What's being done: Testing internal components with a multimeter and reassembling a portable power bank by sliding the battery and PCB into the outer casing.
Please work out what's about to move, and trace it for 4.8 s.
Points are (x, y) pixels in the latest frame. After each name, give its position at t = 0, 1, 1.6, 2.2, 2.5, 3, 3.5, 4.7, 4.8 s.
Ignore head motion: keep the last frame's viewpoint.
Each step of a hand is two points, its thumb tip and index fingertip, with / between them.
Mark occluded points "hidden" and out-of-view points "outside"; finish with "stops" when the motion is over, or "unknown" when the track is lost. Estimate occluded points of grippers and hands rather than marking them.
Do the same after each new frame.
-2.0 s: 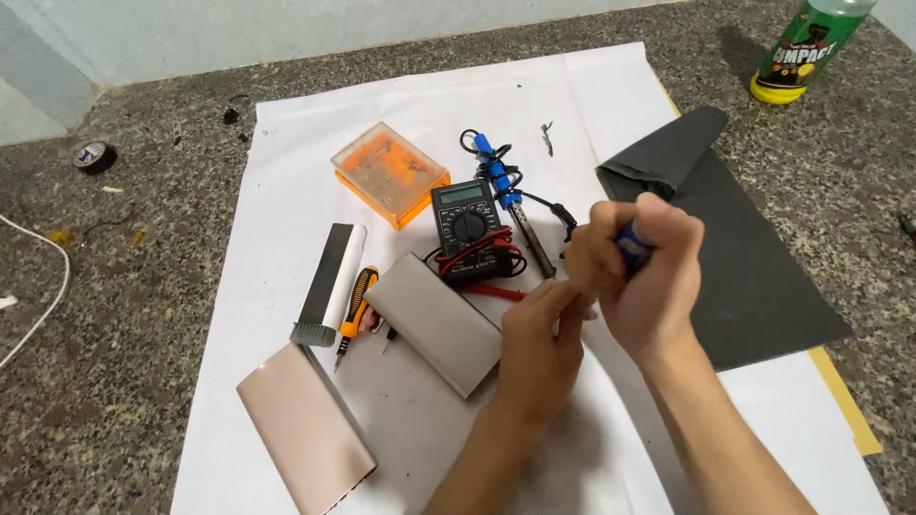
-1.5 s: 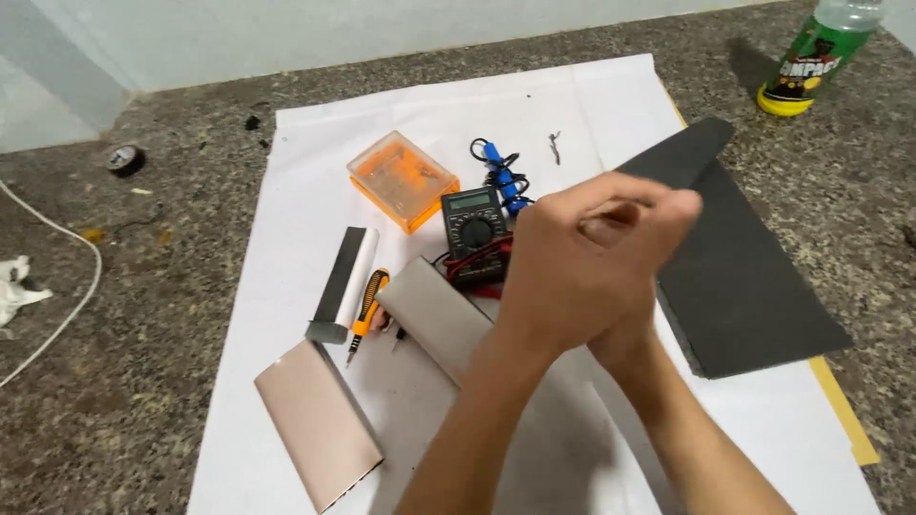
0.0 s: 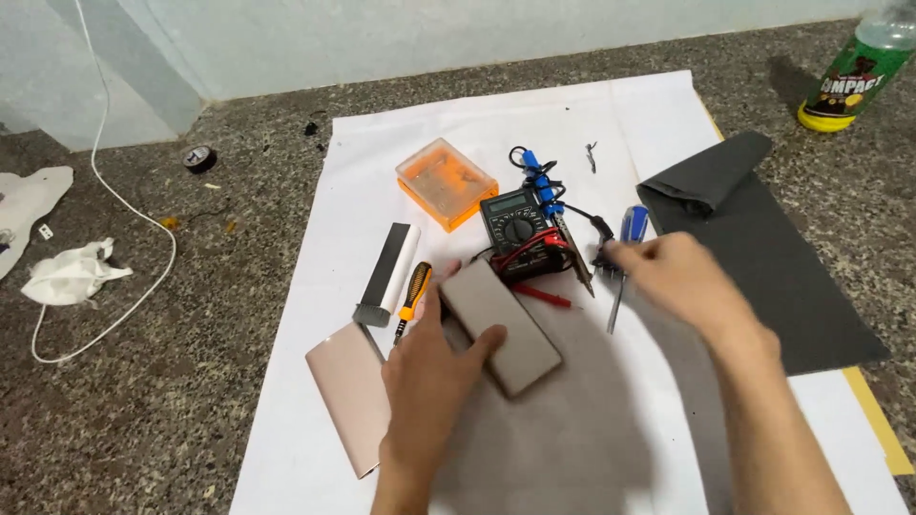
blue-handled screwdriver: (625, 257) (616, 220) stops
gray metal power bank: (499, 326) (516, 334) (458, 285) (441, 251) (438, 249) (443, 245) (440, 248) stops
white and black cleaning brush: (386, 272) (570, 244) (618, 218) (572, 263) (598, 256) (568, 268) (560, 268) (565, 267) (551, 269)
left hand: (498, 331)/(449, 262) (524, 320)/(466, 263) (429, 244)/(461, 259) (410, 230)/(442, 231) (414, 224)/(407, 229) (435, 229)/(408, 227) (425, 232)/(412, 233) (413, 235)/(411, 237) (421, 233)/(420, 236)
right hand: (608, 246)/(633, 294) (550, 232)/(552, 231) (598, 186)/(595, 200) (552, 285)/(541, 240) (574, 282)/(565, 237) (543, 292)/(533, 250) (537, 296)/(528, 255) (542, 296)/(534, 258) (531, 301)/(519, 255)

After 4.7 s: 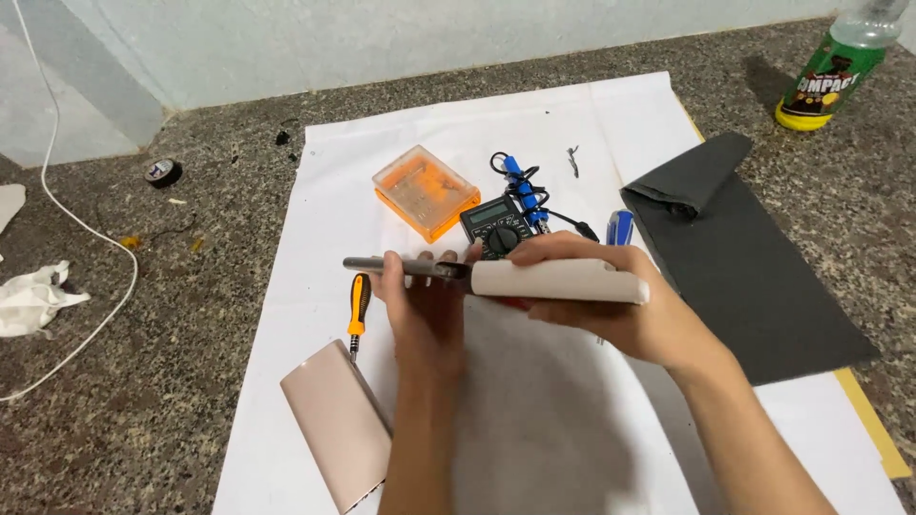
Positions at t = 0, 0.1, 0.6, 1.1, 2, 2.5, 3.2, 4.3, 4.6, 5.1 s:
white and black cleaning brush: (552, 280) (538, 285) (534, 290) (546, 284) (547, 287) (563, 286) (570, 265) (573, 257) (565, 267) (556, 272)
left hand: (391, 253)/(389, 254) (399, 251)/(399, 251) (387, 251)/(432, 260) (396, 252)/(406, 262) (392, 257)/(443, 270) (416, 275)/(410, 260) (412, 270)/(427, 268) (426, 274)/(425, 257) stops
right hand: (530, 315)/(520, 274) (519, 322)/(505, 274) (515, 325)/(496, 277) (527, 316)/(513, 277) (531, 323)/(510, 275) (536, 322)/(521, 279) (547, 261)/(546, 237) (552, 256)/(545, 236) (544, 267)/(535, 252) (535, 273)/(524, 255)

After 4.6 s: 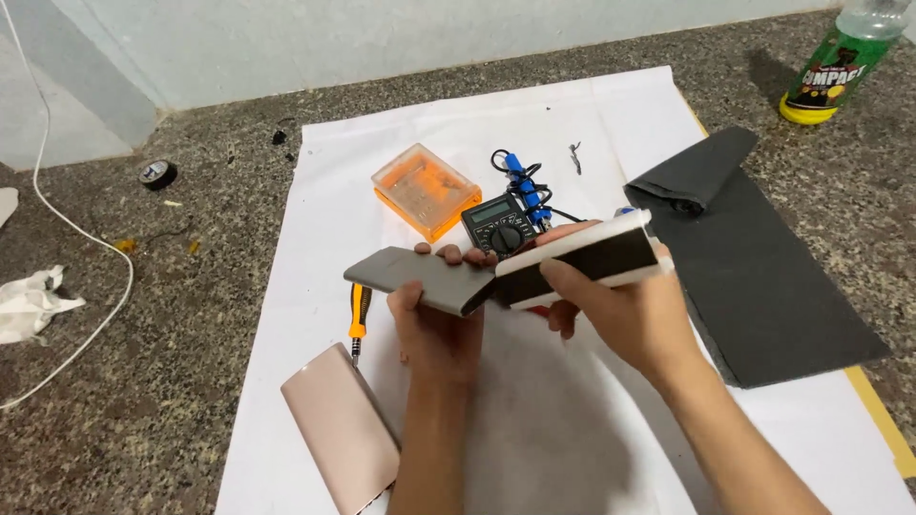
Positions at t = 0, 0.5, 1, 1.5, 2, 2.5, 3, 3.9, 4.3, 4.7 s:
white and black cleaning brush: (570, 263) (561, 268) (545, 293) (531, 317) (561, 278) (556, 272) (552, 275) (550, 269) (569, 256) (618, 247)
left hand: (425, 284)/(425, 254) (424, 277)/(421, 253) (408, 264)/(440, 270) (412, 262)/(477, 239) (413, 254)/(477, 234) (416, 255)/(470, 237) (415, 260)/(447, 265) (418, 256)/(437, 253) (419, 260)/(438, 255) (399, 252)/(452, 250)
right hand: (549, 263)/(539, 248) (539, 269)/(528, 251) (516, 293)/(524, 256) (501, 311)/(516, 267) (536, 270)/(547, 242) (533, 266)/(544, 234) (528, 272)/(528, 243) (530, 264)/(522, 239) (547, 252)/(537, 232) (592, 262)/(593, 218)

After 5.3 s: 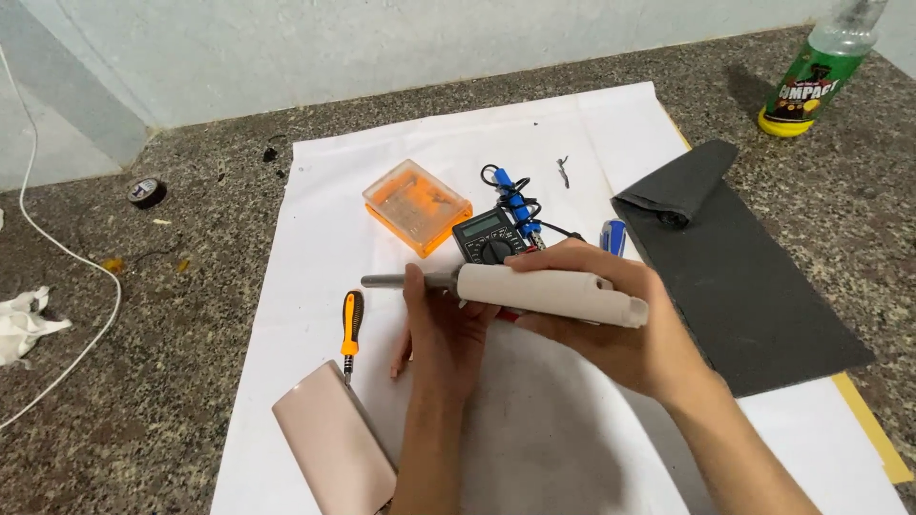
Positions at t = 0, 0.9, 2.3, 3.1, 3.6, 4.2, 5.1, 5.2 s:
white and black cleaning brush: (547, 292) (557, 283) (554, 284) (551, 289) (567, 280) (567, 282) (598, 257) (579, 266)
left hand: (411, 264)/(461, 266) (410, 266)/(447, 279) (400, 268)/(437, 282) (414, 268)/(447, 278) (421, 268)/(468, 274) (423, 268)/(476, 269) (425, 265)/(484, 270) (421, 269)/(461, 262)
right hand: (519, 322)/(516, 271) (538, 312)/(525, 267) (541, 316)/(523, 269) (534, 321)/(523, 275) (550, 311)/(535, 268) (551, 314)/(537, 265) (576, 290)/(579, 236) (553, 301)/(556, 248)

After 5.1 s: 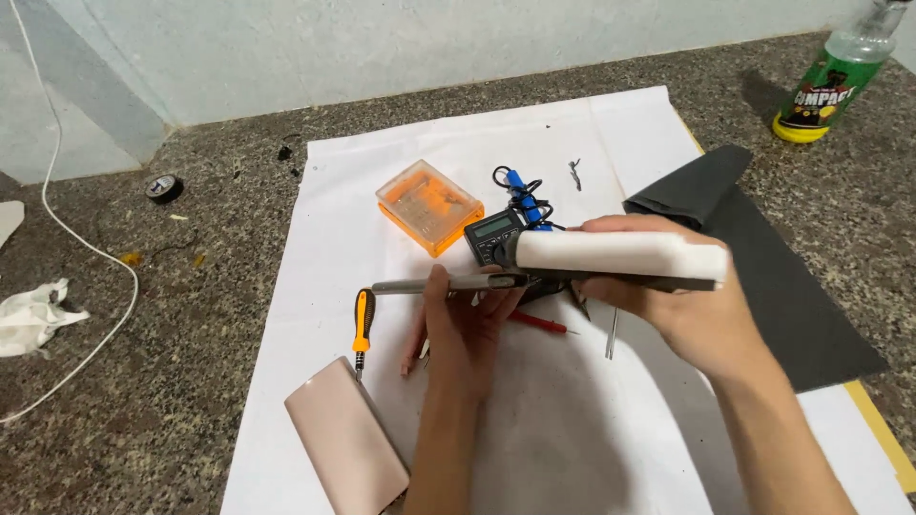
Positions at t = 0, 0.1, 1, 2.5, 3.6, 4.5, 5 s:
white and black cleaning brush: (610, 259) (591, 267) (583, 254) (593, 248) (582, 257) (593, 256) (586, 269)
left hand: (437, 264)/(495, 270) (432, 268)/(472, 262) (441, 271)/(486, 260) (451, 269)/(487, 261) (445, 268)/(482, 271) (453, 266)/(497, 267) (435, 263)/(488, 252)
right hand: (587, 291)/(591, 238) (564, 302)/(568, 249) (565, 256)/(562, 243) (571, 253)/(571, 238) (564, 260)/(572, 243) (573, 257)/(572, 236) (566, 305)/(561, 250)

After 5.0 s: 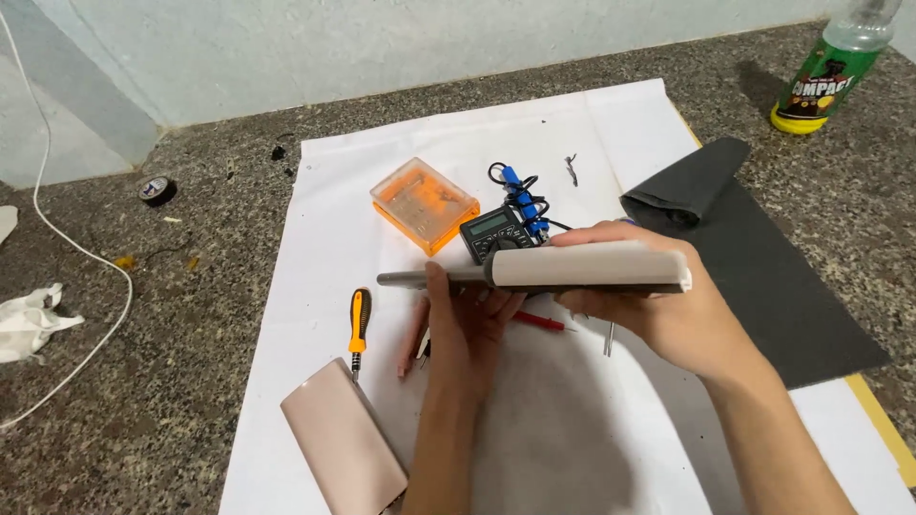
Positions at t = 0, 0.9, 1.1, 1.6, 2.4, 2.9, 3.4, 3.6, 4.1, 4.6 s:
white and black cleaning brush: (584, 267) (586, 276) (598, 274) (586, 278) (584, 281) (581, 283) (574, 285) (570, 285) (577, 286) (577, 289)
right hand: (564, 303)/(558, 248) (571, 308)/(552, 258) (586, 305)/(563, 257) (570, 306)/(553, 260) (573, 311)/(549, 266) (572, 316)/(554, 267) (556, 322)/(541, 271) stops

